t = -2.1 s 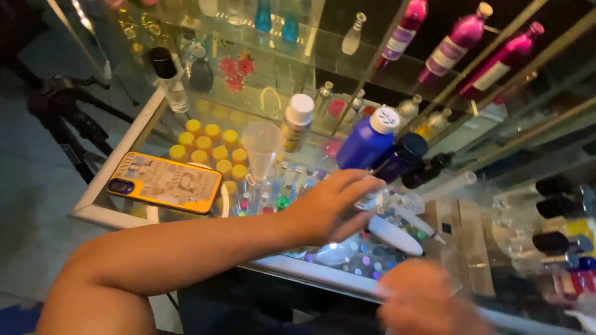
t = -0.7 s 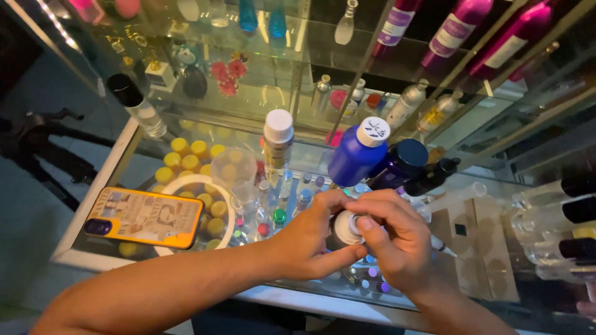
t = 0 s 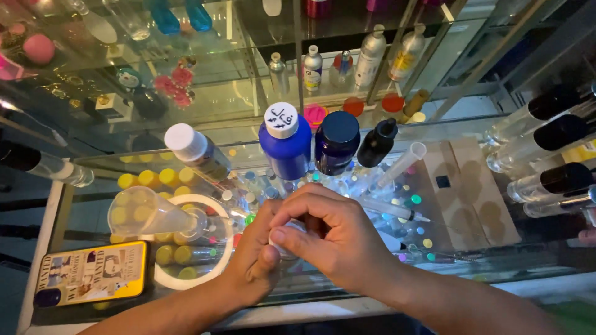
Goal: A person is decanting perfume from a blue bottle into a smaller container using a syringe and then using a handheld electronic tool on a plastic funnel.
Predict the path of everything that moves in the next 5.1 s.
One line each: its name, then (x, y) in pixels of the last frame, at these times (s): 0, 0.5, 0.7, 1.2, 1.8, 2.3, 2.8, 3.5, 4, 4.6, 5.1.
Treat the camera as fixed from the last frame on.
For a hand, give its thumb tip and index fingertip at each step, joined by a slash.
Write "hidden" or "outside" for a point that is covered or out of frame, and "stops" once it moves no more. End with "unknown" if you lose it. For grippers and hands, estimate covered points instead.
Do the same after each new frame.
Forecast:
silver aluminium bottle: (285, 238) (280, 238) (280, 239) (284, 252) (282, 252) (269, 244) (264, 244) (264, 244) (281, 262) (273, 253) (275, 252)
white cap with red sticker: hidden hidden hidden hidden hidden (295, 212) (315, 199) (280, 221) (278, 240) (284, 249) (291, 247)
left hand: (268, 249)/(294, 228) (277, 239)/(297, 227) (275, 237)/(293, 230) (271, 236)/(296, 228) (266, 238)/(296, 228) (249, 229)/(290, 229) (255, 230)/(286, 235) (255, 232)/(285, 231) (310, 294)/(313, 248) (301, 268)/(294, 238) (309, 263)/(302, 228)
right hand: (275, 233)/(273, 228) (276, 230)/(274, 227) (275, 228)/(278, 231) (275, 229)/(281, 232) (276, 230)/(281, 233) (343, 207)/(325, 193) (312, 216)/(328, 207) (291, 237)/(295, 229) (294, 263)/(271, 240) (285, 269)/(294, 253) (322, 236)/(297, 257)

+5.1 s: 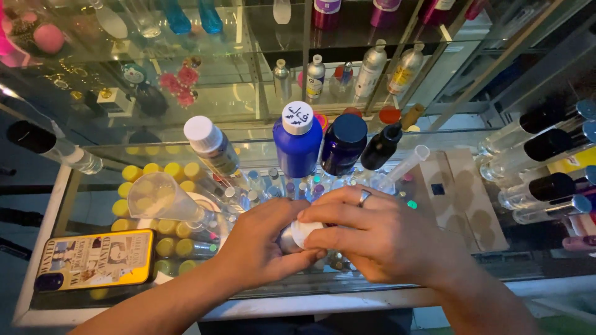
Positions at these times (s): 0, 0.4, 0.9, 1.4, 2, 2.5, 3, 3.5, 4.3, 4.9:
silver aluminium bottle: (290, 240) (289, 242) (287, 243) (285, 238) (288, 239) (294, 236) (291, 227) (261, 188) (246, 158) (249, 151)
white cap with red sticker: (308, 234) (309, 236) (304, 239) (300, 230) (297, 234) (304, 233) (298, 227) (270, 186) (239, 136) (242, 131)
left hand: (321, 251)/(315, 219) (321, 256)/(319, 221) (319, 257)/(313, 225) (312, 247)/(309, 217) (312, 265)/(304, 225) (315, 247)/(297, 217) (308, 246)/(295, 205) outside/(295, 332) (307, 334)/(317, 306) (304, 334)/(307, 301)
right hand: (337, 225)/(313, 243) (320, 249)/(309, 239) (324, 252)/(295, 232) (319, 246)/(296, 226) (307, 257)/(303, 216) (301, 247)/(301, 215) (295, 248)/(288, 208) (272, 208)/(256, 172) (243, 152)/(223, 119) (248, 136)/(246, 86)

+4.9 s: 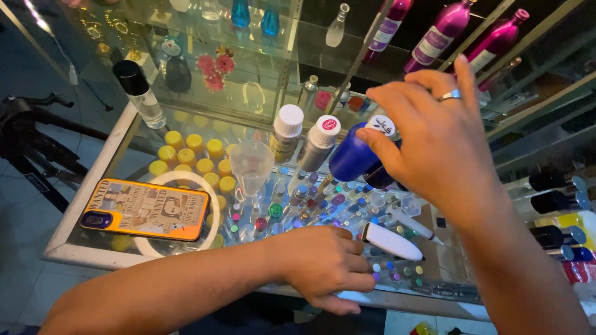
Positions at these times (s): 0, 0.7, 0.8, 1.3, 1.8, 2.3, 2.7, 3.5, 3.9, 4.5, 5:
bright blue bottle: (355, 154) (352, 173) (356, 174) (355, 187) (349, 186) (351, 189) (358, 187) (357, 190) (355, 194) (356, 202) (356, 207)
white cap with black handwriting: (380, 128) (371, 163) (372, 167) (369, 167) (363, 167) (365, 171) (368, 168) (367, 177) (378, 186) (383, 197) (388, 201)
white handheld electronic tool: (392, 242) (392, 242) (392, 242) (386, 234) (440, 252) stops
slim clear measuring cylinder: (410, 205) (410, 205) (410, 205) (410, 205) (410, 205) (469, 193) (406, 261) (355, 260) stops
left hand: (360, 310)/(361, 284) (375, 252)/(372, 219) (374, 246)/(369, 209) (368, 231)/(368, 185) (364, 213)/(359, 158) (366, 213)/(363, 161) (380, 211)/(384, 162) (387, 219)/(378, 164) (385, 226)/(373, 173) (378, 231)/(376, 183) (378, 235)/(386, 180)
right hand: (360, 132)/(372, 93) (359, 180)/(363, 132) (362, 184)/(365, 133) (387, 254)/(386, 244) (455, 239)/(474, 216) (438, 197)/(440, 195) (377, 261)/(393, 253) (340, 271)/(350, 250) (382, 210)/(401, 171) (389, 205)/(383, 181) (388, 218)/(393, 179)

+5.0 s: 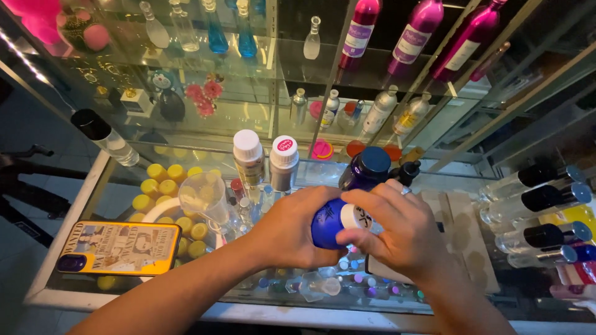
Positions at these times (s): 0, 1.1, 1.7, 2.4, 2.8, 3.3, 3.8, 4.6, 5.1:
bright blue bottle: (331, 224) (333, 225) (334, 228) (329, 215) (328, 215) (327, 213) (326, 213) (337, 222) (342, 226)
white cap with black handwriting: (356, 218) (360, 218) (362, 222) (374, 212) hidden hidden hidden hidden hidden
clear syringe with needle: hidden hidden hidden hidden hidden hidden (527, 252) (527, 223) (440, 210)
left hand: (341, 257)/(345, 197) (342, 254)/(348, 196) (341, 259)/(345, 204) (340, 250)/(337, 192) (342, 245)/(335, 186) (341, 246)/(330, 186) (341, 252)/(320, 195) (350, 263)/(338, 198) (353, 263)/(343, 198)
right hand: (342, 241)/(349, 197) (358, 242)/(346, 194) (351, 235)/(346, 198) (373, 229)/(386, 222) (342, 235)/(343, 226) (389, 238)/(391, 224) (496, 259)/(483, 239) outside/(582, 228) (477, 206)/(448, 213)

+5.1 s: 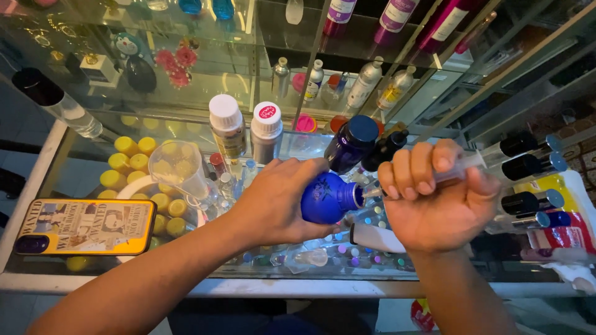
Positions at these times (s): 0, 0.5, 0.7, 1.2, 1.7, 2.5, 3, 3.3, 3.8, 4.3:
clear syringe with needle: (433, 174) (410, 166) (411, 169) (416, 171) (418, 170) (424, 167) (432, 170) (434, 170) (430, 144) (463, 136)
right hand: (469, 171)/(440, 178) (444, 162)/(405, 155) (436, 164)/(407, 166) (441, 165)/(410, 184) (444, 161)/(409, 182) (463, 155)/(408, 185) (480, 165)/(412, 189) (483, 168)/(411, 190) (410, 157)/(410, 140) (429, 157)/(474, 93)

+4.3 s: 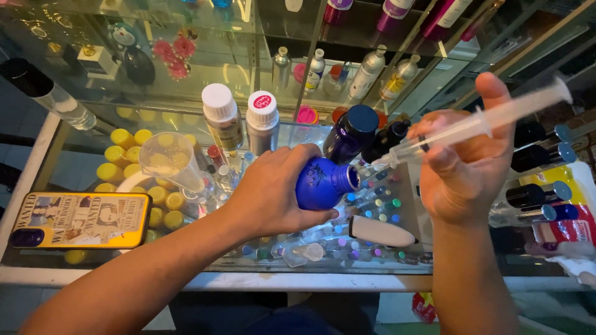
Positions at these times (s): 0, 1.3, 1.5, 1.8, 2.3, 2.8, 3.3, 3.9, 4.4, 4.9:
bright blue bottle: (323, 183) (309, 179) stops
slim clear measuring cylinder: (304, 252) (304, 252) (304, 252) (304, 252) (304, 252) (307, 241) (308, 231) (313, 230) stops
clear syringe with needle: (468, 126) (500, 118) (511, 112) (496, 136) (479, 145) (483, 138) (470, 135) (470, 135) (468, 130) (465, 130)
left hand: (334, 221)/(321, 158) outside/(283, 224) outside/(215, 289) (301, 286)/(272, 236) (312, 265)/(294, 242) (302, 258)/(296, 241) (295, 250)/(291, 230) (287, 247)/(291, 227) (295, 250)/(288, 231) (293, 250)/(291, 232)
right hand: (432, 148)/(481, 79) (477, 124)/outside (500, 118)/outside (486, 148)/outside (461, 159)/(579, 94) (472, 151)/(589, 88) (469, 137)/(567, 75) (477, 129)/(552, 72) (472, 122)/(557, 76) (470, 124)/(549, 76)

